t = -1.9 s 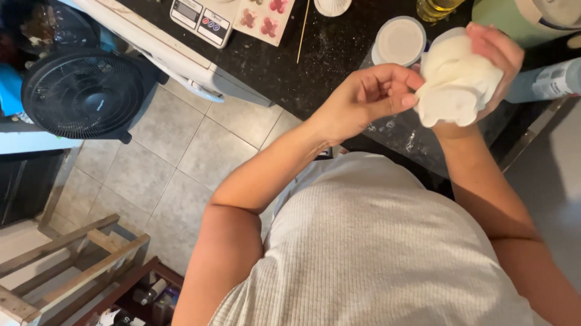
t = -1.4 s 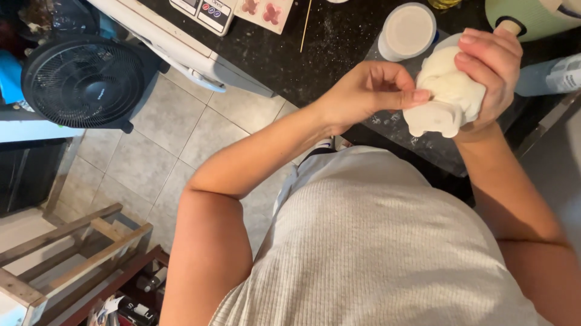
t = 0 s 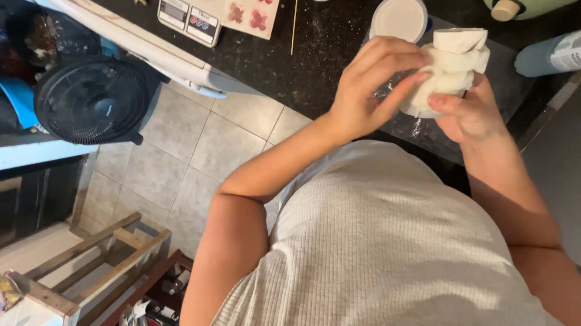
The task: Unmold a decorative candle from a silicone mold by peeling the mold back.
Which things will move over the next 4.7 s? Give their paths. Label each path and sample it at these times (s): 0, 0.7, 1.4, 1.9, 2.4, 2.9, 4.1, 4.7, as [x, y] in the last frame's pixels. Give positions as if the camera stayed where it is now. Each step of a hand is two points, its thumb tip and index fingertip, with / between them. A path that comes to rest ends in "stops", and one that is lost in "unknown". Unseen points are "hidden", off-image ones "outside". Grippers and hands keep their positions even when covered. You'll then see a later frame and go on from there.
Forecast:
white silicone mold with candle: [447, 73] [439, 59] [462, 49] [450, 71] [481, 73] [498, 83] [460, 97] [456, 92]
left hand: [424, 77]/[427, 62] [413, 63]/[412, 47] [403, 61]/[402, 58] [408, 94]/[417, 84] [438, 112]/[434, 100] [454, 99]/[456, 100] [472, 71]/[454, 75] [447, 58]/[433, 64]
right hand: [430, 97]/[425, 58] [401, 91]/[420, 67] [421, 73]/[503, 27] [441, 92]/[476, 42] [466, 103]/[516, 50] [462, 116]/[533, 63] [490, 63]/[503, 62] [489, 54]/[502, 51]

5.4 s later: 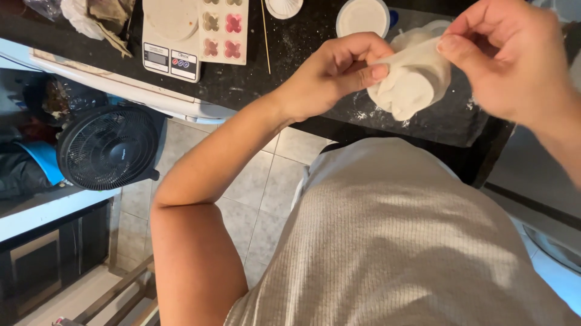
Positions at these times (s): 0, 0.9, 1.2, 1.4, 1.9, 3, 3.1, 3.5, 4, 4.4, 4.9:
white silicone mold with candle: [411, 74] [424, 99] [422, 79] [419, 87] [413, 101] [431, 109] [433, 105] [440, 81] [447, 98] [446, 79] [427, 40]
left hand: [386, 72]/[395, 73] [402, 87]/[371, 103] [397, 94]/[374, 111] [398, 97]/[379, 113] [388, 94]/[382, 107] [393, 99]/[382, 102] [390, 98]/[378, 99] [392, 72]/[383, 62] [398, 90]/[386, 81] [396, 70]/[385, 74] [385, 45]/[408, 32]
right hand: [441, 39]/[446, 43] [458, 93]/[478, 89] [456, 77]/[481, 89] [458, 77]/[489, 72] [455, 95]/[492, 82] [487, 81]/[515, 79] [498, 71]/[487, 100] [477, 60]/[491, 76] [472, 27]/[471, 52] [496, 14]/outside [454, 105]/[435, 20]

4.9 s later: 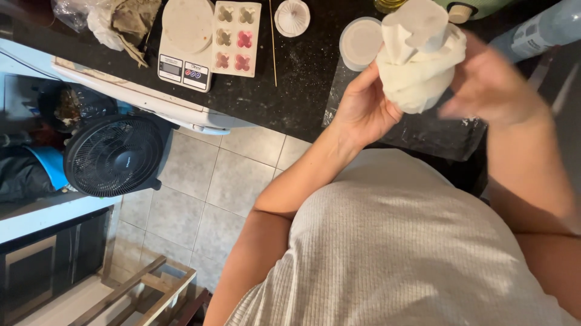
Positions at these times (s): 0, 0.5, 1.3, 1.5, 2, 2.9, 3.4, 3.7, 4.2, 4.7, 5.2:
white silicone mold with candle: [419, 56] [430, 41] [439, 48] [434, 46] [426, 49] [443, 38] [401, 74] [408, 97] [404, 96] [383, 61] [399, 65]
left hand: [381, 60]/[402, 49] [404, 77]/[394, 53] [412, 80]/[420, 70] [415, 94]/[411, 67] [400, 79]/[388, 80] [423, 82]/[387, 60] [407, 117]/[413, 49] [403, 145]/[430, 85] [405, 140]/[422, 65] [387, 82]/[402, 44] [415, 102]/[420, 56]
right hand: [443, 113]/[425, 37] [388, 70]/[455, 20] [401, 71]/[466, 32] [390, 78]/[467, 25] [370, 82]/[456, 22] [396, 63]/[482, 8] [436, 87]/[428, 69] [434, 124]/[438, 97] [434, 111]/[444, 102] [414, 86]/[428, 58] [431, 85]/[434, 63]

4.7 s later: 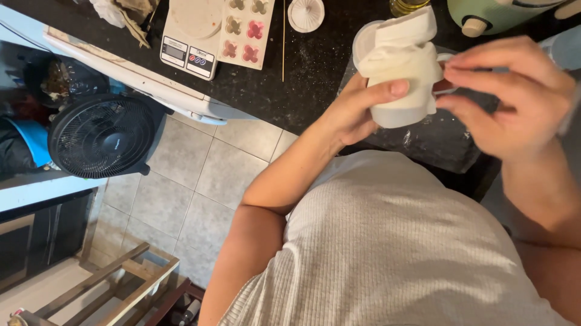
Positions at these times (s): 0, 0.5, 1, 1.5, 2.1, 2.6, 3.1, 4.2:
white silicone mold with candle: [400, 69] [418, 75] [422, 71] [411, 55] [447, 31] [445, 35] [433, 41] [426, 95]
left hand: [404, 90]/[420, 53] [434, 114]/[442, 68] [437, 105]/[433, 60] [424, 104]/[403, 40] [405, 88]/[426, 76] [418, 77]/[419, 67] [398, 64]/[402, 63] [398, 106]/[408, 98]
right hand: [431, 97]/[449, 71] [446, 98]/[453, 77] [466, 61]/[465, 69] [459, 72]/[470, 67] [478, 64]/[476, 20] [461, 73]/[481, 42] [444, 75]/[456, 39] [448, 127]/[457, 103]

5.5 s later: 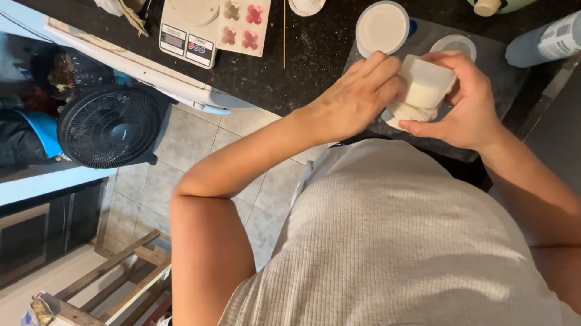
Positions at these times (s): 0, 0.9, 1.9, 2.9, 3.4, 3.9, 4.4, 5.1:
white silicone mold with candle: [419, 91] [423, 90] [427, 97] [446, 89] [463, 119] [460, 133] [454, 117] [463, 107]
left hand: [395, 93]/[394, 95] [387, 97]/[399, 91] [405, 100]/[402, 110] [410, 116]/[408, 111] [443, 136]/[447, 109] [495, 109]/[486, 85] [450, 156]/[456, 136] [482, 109]/[459, 89]
right hand: [402, 126]/[426, 62] [407, 123]/[429, 63] [416, 132]/[428, 65] [437, 123]/[459, 92] [450, 159]/[467, 130] [504, 147]/[500, 117] [500, 124]/[484, 112] [521, 102]/[500, 96]

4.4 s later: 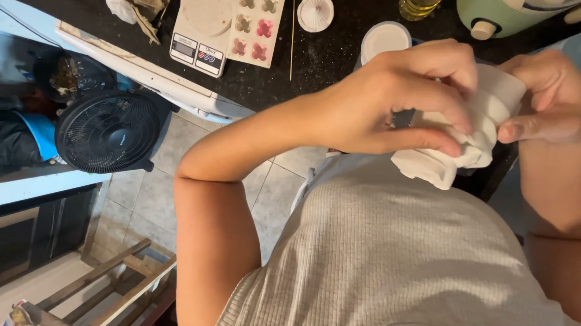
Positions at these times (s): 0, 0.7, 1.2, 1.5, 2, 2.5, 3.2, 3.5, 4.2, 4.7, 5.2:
white silicone mold with candle: [460, 125] [468, 117] [486, 98] [487, 102] [505, 104] [495, 88] [447, 76] [414, 57] [422, 88] [418, 87] [411, 62]
left hand: [462, 157]/[468, 138] [492, 114]/[470, 96] [455, 110]/[462, 94] [460, 89]/[461, 90] [471, 139]/[418, 125] [442, 109]/[443, 91] [411, 144]/[428, 28] [442, 105]/[420, 29] [435, 123]/[432, 70] [437, 120]/[431, 76] [399, 73]/[404, 48]
right hand: [502, 135]/[486, 124] [520, 115]/[501, 110] [539, 103]/[511, 88] [537, 104]/[505, 82] [537, 79]/[504, 50] [567, 89]/[512, 43] [507, 49]/[458, 31] [477, 83]/[435, 54] [448, 103]/[457, 78] [449, 84]/[453, 76] [458, 64]/[469, 32]

